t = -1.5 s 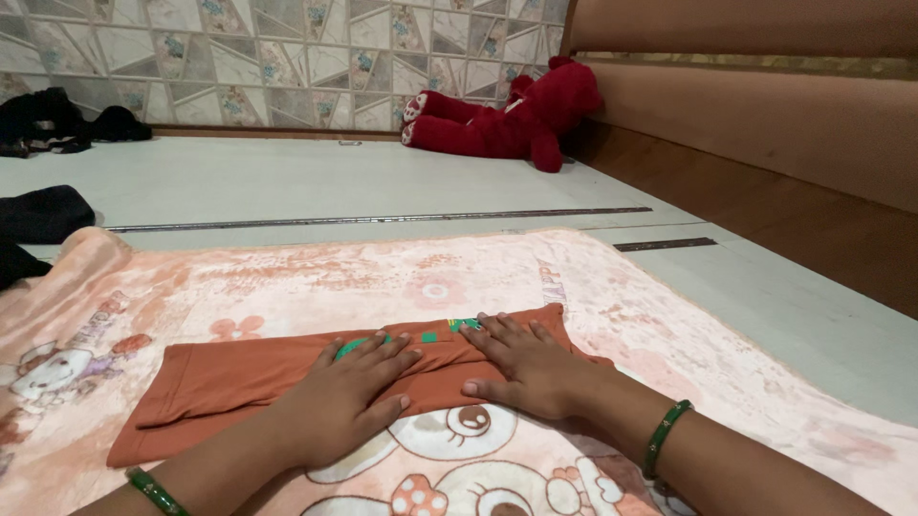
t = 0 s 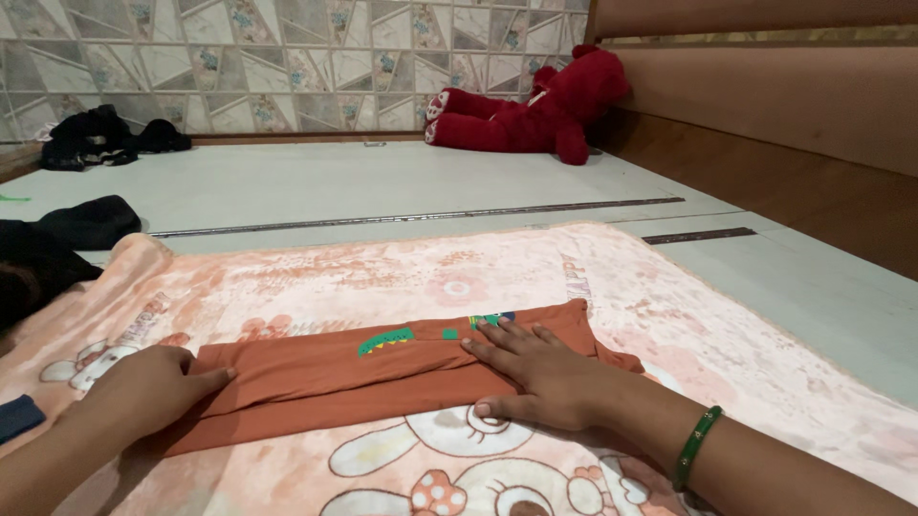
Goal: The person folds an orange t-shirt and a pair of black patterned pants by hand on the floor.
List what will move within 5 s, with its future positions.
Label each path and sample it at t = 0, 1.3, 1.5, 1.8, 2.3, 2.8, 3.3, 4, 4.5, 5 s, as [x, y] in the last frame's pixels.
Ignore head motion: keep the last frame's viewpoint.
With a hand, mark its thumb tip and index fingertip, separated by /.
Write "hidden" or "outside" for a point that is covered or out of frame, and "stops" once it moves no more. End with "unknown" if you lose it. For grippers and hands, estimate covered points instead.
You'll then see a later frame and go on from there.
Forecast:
orange t-shirt: [380, 380] [514, 347] [518, 352] [520, 349] [536, 338] [512, 344] [496, 350] [493, 348] [493, 350] [500, 345]
left hand: [228, 376]/[182, 396] [422, 303]/[434, 293] [439, 319]/[443, 303] [452, 326]/[454, 306] [480, 354]/[464, 306] [493, 381]/[462, 310] [413, 313]/[426, 306] [423, 307]/[432, 299] [424, 306]/[424, 290] [475, 344]/[457, 303]
right hand: [475, 409]/[467, 338] [565, 303]/[562, 295] [574, 312]/[573, 291] [596, 338]/[601, 302] [489, 366]/[483, 306] [527, 343]/[549, 297] [523, 346]/[544, 299] [522, 345]/[544, 298] [522, 344]/[542, 295] [516, 349]/[537, 297]

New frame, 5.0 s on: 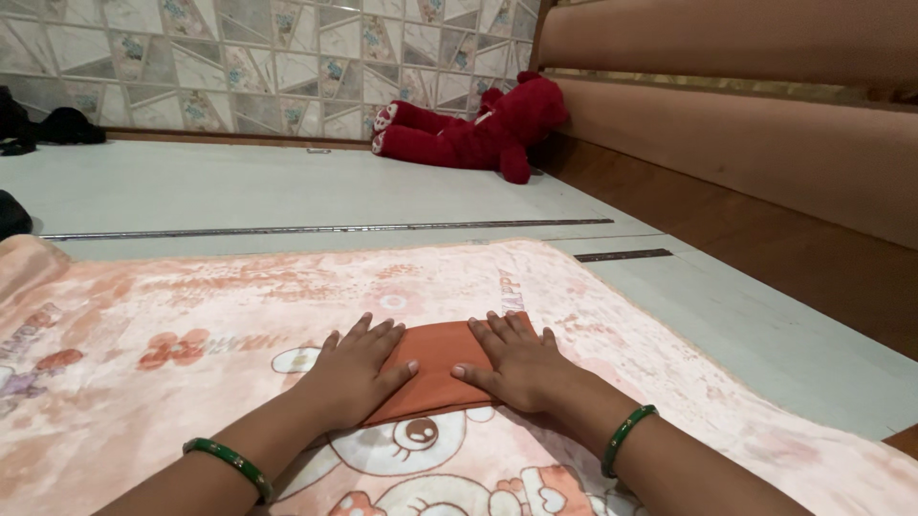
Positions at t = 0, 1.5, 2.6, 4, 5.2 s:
orange t-shirt: [438, 368] [417, 328] [685, 319] [913, 348] [913, 348]
left hand: [414, 367]/[397, 325] [340, 245]/[346, 254] [570, 299]/[548, 269] [729, 391]/[708, 351] outside
right hand: [454, 372]/[476, 320] [516, 317]/[526, 314] [695, 317]/[687, 316] [744, 363]/[727, 331] outside

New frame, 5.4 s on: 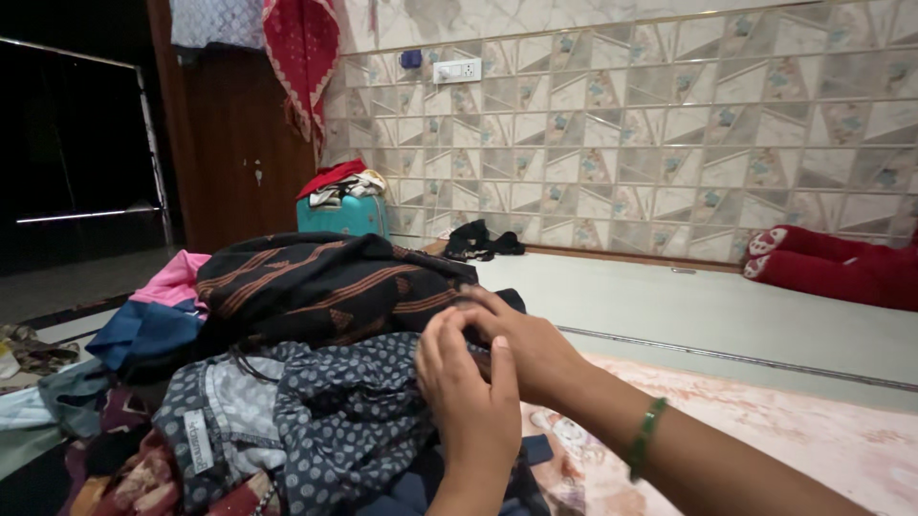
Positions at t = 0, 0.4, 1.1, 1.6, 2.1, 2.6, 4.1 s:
black pants with orange pattern: [330, 290] [349, 289] outside outside outside outside outside
left hand: [501, 342]/[469, 315] [501, 342]/[443, 305] [629, 461]/[593, 381] [568, 478]/[558, 454] outside/[760, 502] [561, 421]/[566, 408] [547, 449]/[532, 411]
right hand: [465, 358]/[454, 319] [443, 302]/[436, 275] outside outside outside outside outside

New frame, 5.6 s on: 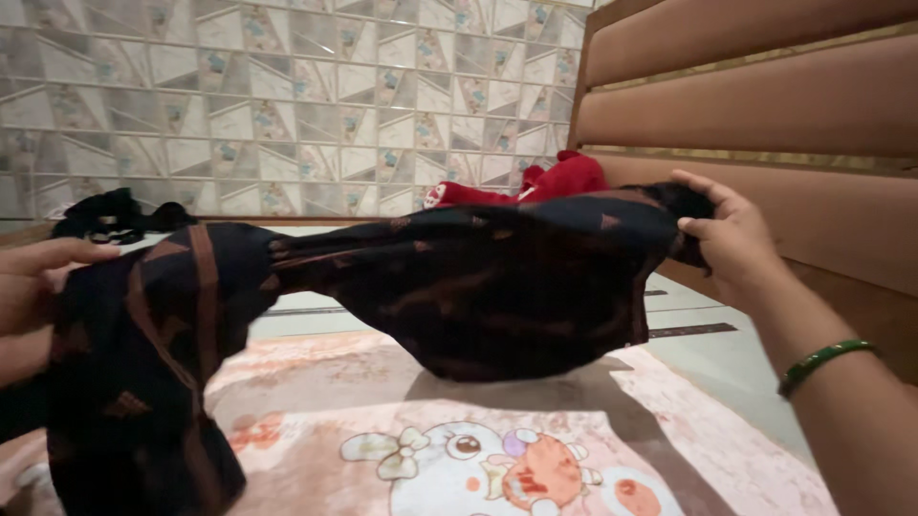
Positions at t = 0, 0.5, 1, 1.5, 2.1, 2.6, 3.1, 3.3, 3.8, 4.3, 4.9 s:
black pants with orange pattern: [402, 280] [481, 394] [450, 403] [454, 404] [448, 399] [452, 408] [462, 407] [460, 410] [450, 404] [441, 403] [453, 373]
left hand: [126, 279]/[141, 284] [323, 422]/[324, 395] [249, 441]/[246, 404] [285, 454]/[312, 433] [346, 419]/[335, 422] [344, 477]/[329, 463] [356, 485]/[344, 470] [351, 469]/[341, 459] [332, 401]/[326, 402] [331, 425]/[320, 426] [348, 378]/[336, 371]
right hand: [682, 227]/[674, 182] [710, 420]/[676, 410] [703, 414]/[681, 405] [715, 353]/[679, 334] [690, 370]/[686, 353] [701, 379]/[695, 379] [678, 372]/[656, 348] [719, 431]/[714, 419] [688, 371]/[684, 372] [677, 405]/[681, 385] [718, 336]/[713, 315]

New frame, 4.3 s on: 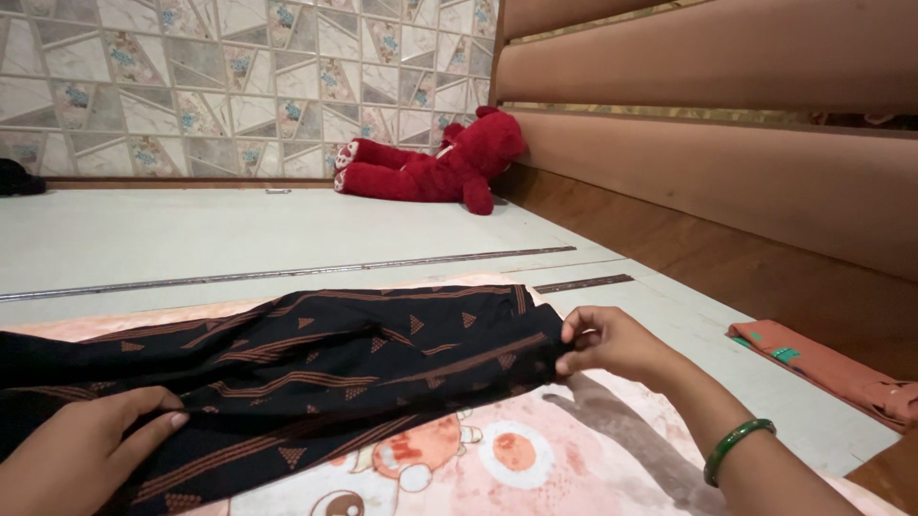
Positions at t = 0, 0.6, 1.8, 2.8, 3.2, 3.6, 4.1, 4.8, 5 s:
black pants with orange pattern: [316, 384] [318, 352] [372, 390] [383, 424] [345, 444] [368, 433] [349, 452] [310, 472] [312, 474]
left hand: [180, 423]/[170, 424] [180, 370]/[170, 361] [128, 513]/[167, 475] outside outside outside/[82, 512] outside outside outside
right hand: [563, 363]/[568, 343] [600, 291]/[597, 271] [708, 363]/[687, 341] outside outside outside outside outside outside

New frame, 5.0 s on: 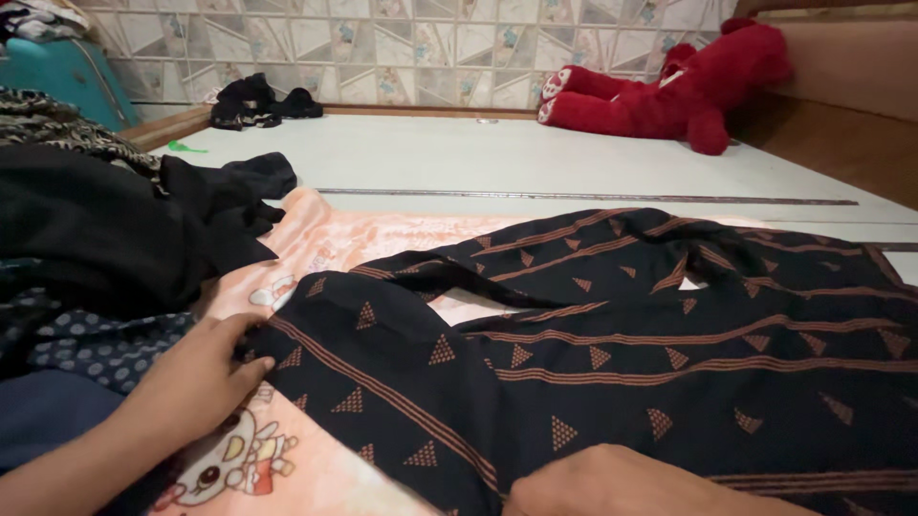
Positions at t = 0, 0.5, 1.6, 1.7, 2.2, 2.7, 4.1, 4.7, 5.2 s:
black pants with orange pattern: [610, 358] [596, 355] [446, 360] [442, 357] [425, 366] [428, 367] [498, 343] [581, 352] [596, 368]
left hand: [269, 365]/[256, 320] [148, 401]/[152, 377] [157, 448]/[169, 397] [156, 448]/[171, 395] [161, 451]/[168, 396] [150, 452]/[166, 406] [220, 382]/[224, 333] [242, 397]/[267, 337] [256, 393]/[251, 331]
right hand: outside outside/[529, 515] [391, 330]/[355, 267] [385, 313]/[363, 282] [298, 320]/[304, 303] [269, 318]/[277, 304] [244, 496]/[193, 465] [230, 465]/[211, 452] [600, 393]/[579, 329]

